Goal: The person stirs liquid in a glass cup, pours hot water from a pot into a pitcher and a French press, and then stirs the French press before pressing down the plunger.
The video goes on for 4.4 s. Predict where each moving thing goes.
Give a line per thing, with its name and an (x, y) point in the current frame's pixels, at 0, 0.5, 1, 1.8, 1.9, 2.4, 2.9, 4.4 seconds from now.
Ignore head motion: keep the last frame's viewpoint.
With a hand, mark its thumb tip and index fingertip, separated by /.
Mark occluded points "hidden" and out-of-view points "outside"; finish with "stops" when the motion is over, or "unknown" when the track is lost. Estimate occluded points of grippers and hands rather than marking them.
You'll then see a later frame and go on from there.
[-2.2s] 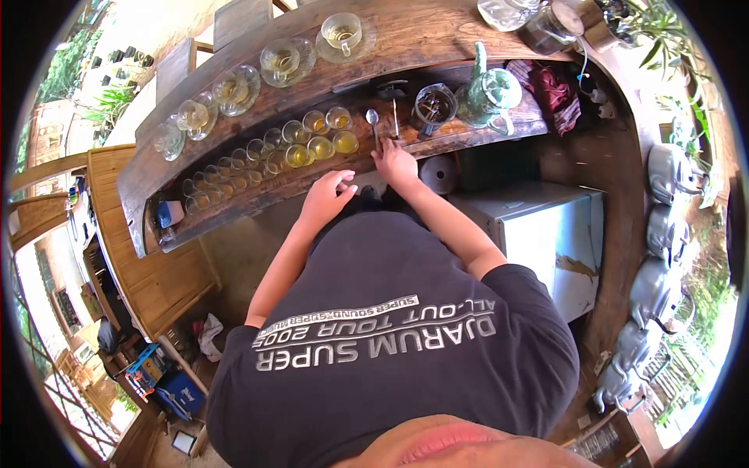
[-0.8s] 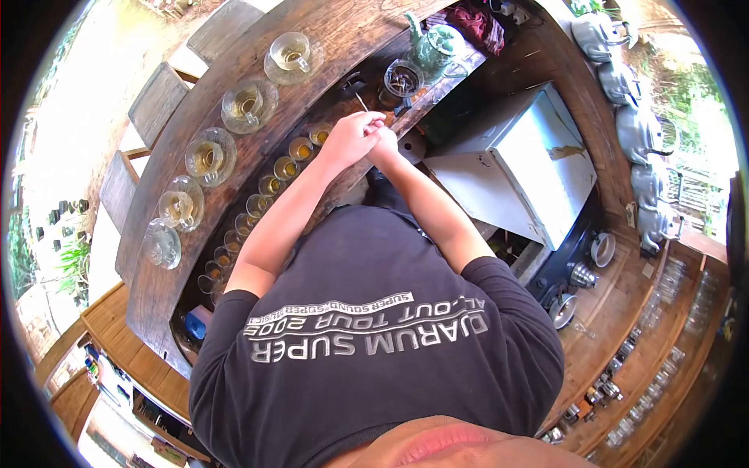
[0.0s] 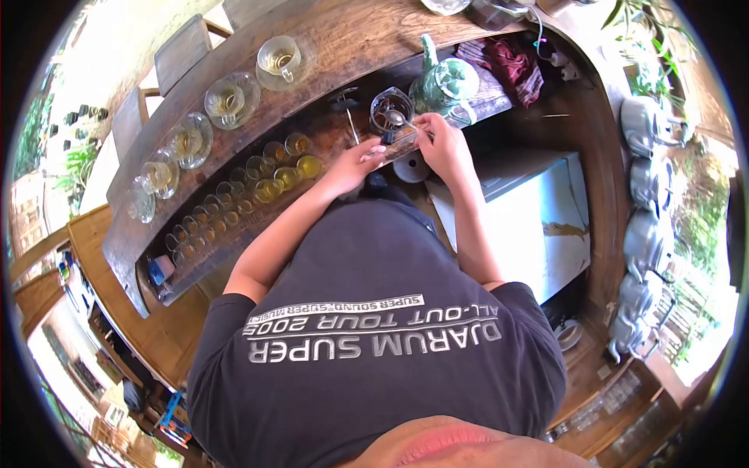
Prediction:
metal spoon: (405, 123) (398, 113) (387, 117) (383, 120) (385, 117) (386, 117) (380, 119) (391, 113)
right hand: (420, 127)/(423, 122) (405, 115)/(408, 110) (397, 118)/(396, 113) (396, 119)/(394, 115) (396, 115)/(393, 111) (397, 114)/(395, 112) (391, 120)/(389, 117) (400, 106)/(399, 105)

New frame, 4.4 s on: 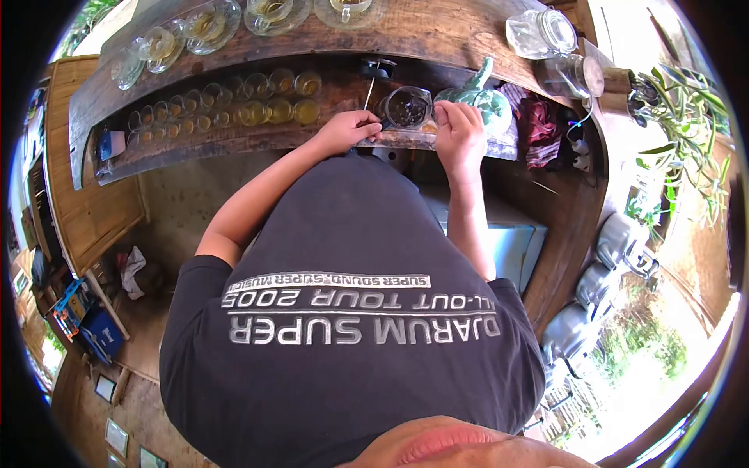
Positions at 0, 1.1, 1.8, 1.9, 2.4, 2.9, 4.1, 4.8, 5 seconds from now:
metal spoon: (425, 108) (416, 108) (413, 116) (422, 116) (418, 105) (406, 110) (413, 103) (410, 107) (415, 110)
right hand: (436, 106)/(436, 105) (424, 108)/(424, 106) (420, 121)/(420, 117) (428, 119)/(427, 116) (424, 105)/(424, 103) (414, 108)/(415, 107) (419, 105)/(419, 103) (419, 109)/(418, 106) (421, 111)/(419, 108)

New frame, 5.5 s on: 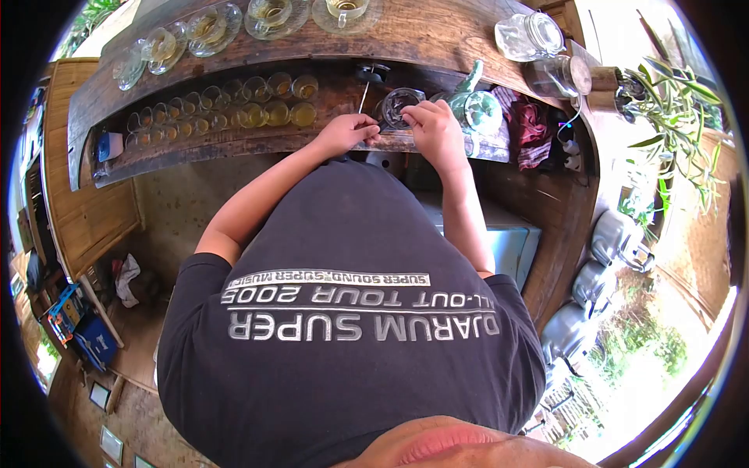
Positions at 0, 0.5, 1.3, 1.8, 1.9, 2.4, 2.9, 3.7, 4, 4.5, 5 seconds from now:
metal spoon: (401, 111) (415, 114) (409, 110) (411, 111) (410, 111) (410, 111) (416, 115) (415, 115) (415, 114) (417, 114) (419, 106)
right hand: (410, 112)/(409, 109) (426, 121)/(426, 118) (419, 110)/(420, 110) (419, 113)/(421, 111) (418, 113)/(419, 112) (419, 114)/(421, 110) (426, 121)/(426, 118) (430, 131)/(423, 123) (427, 129)/(422, 123) (431, 122)/(427, 117) (429, 105)/(429, 104)

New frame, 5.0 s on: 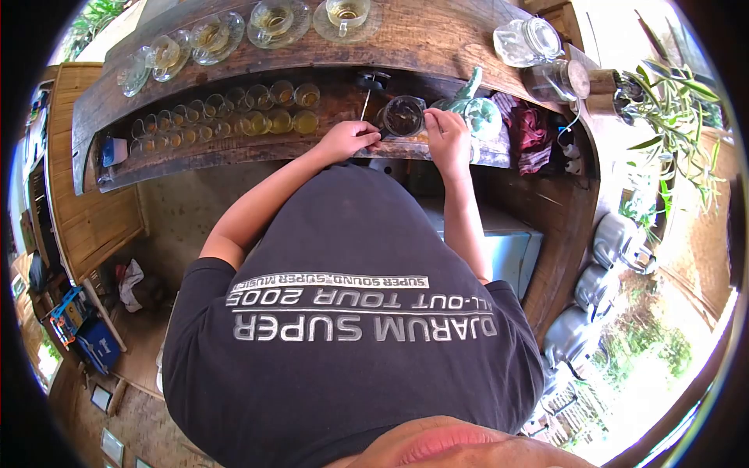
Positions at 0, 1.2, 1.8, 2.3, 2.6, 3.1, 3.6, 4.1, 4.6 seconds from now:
metal spoon: (419, 113) (408, 116) (425, 125) (423, 128) (430, 141) (349, 130) (337, 112) stops
French press plunger with black lid: (372, 82) (372, 82) (372, 82) (372, 82) (372, 82) (372, 82) (372, 82) (359, 85) (351, 89)
left hand: (378, 133)/(378, 135) (378, 134)/(379, 135) (378, 134)/(378, 135) (383, 141)/(386, 139) (359, 145)/(368, 139) (294, 133)/(305, 127) (277, 142)/(287, 136) (284, 140)/(294, 135) (317, 156)/(324, 151)
right hand: (429, 113)/(429, 112) (421, 118)/(419, 115) (441, 135)/(442, 131) (436, 157)/(431, 145) (433, 149)/(435, 142) (358, 141)/(359, 140) (343, 131)/(353, 124) (351, 126)/(364, 117) (358, 114)/(368, 104)

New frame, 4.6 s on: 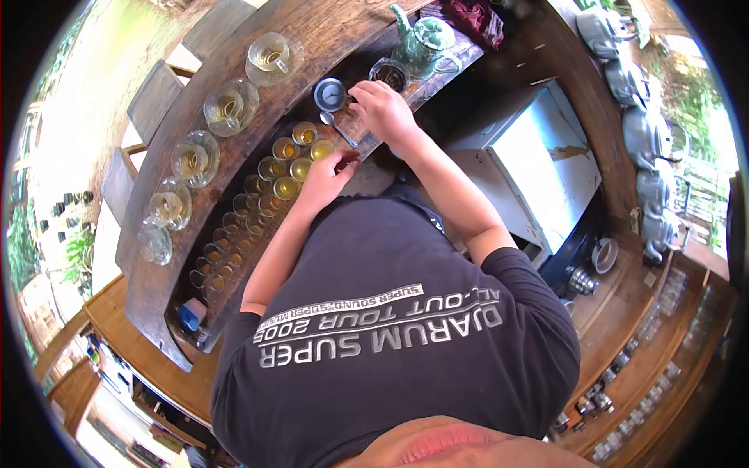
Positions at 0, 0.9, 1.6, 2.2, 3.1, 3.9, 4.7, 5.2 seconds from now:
French press plunger with black lid: (331, 95) (404, 72) (383, 77) (373, 77) stops
left hand: (355, 161)/(356, 154) (395, 115)/(380, 109) (392, 108)/(393, 115) (398, 107)/(400, 107) stops
right hand: (354, 105)/(354, 91) (411, 52)/(409, 35) (402, 58)/(398, 45) (391, 59)/(388, 48) (387, 72)/(387, 63) (386, 64)/(385, 55) (383, 73)/(384, 67) (388, 65)/(387, 58)

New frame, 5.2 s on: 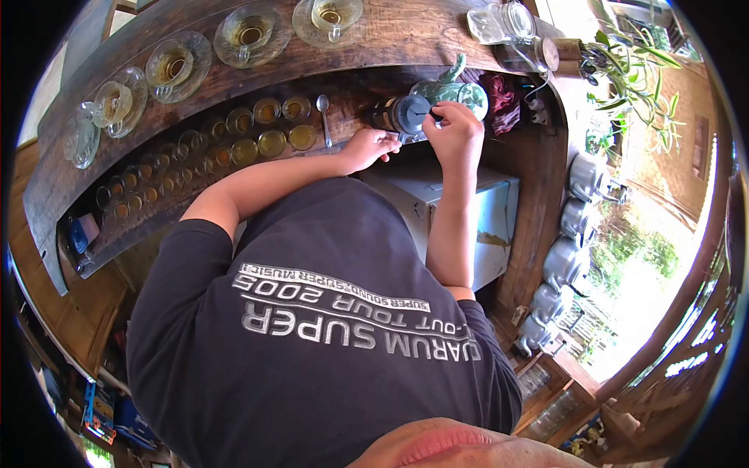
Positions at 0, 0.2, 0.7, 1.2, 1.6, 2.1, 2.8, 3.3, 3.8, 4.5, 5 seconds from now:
right hand: (431, 115)/(436, 108) (441, 116)/(445, 109) (438, 115)/(443, 110) (420, 115)/(425, 111) (435, 114)/(440, 112) (448, 114)/(456, 111) (422, 115)/(429, 112) (445, 117)/(451, 113) (439, 117)/(447, 111) (424, 115)/(431, 113) (448, 118)/(454, 116)

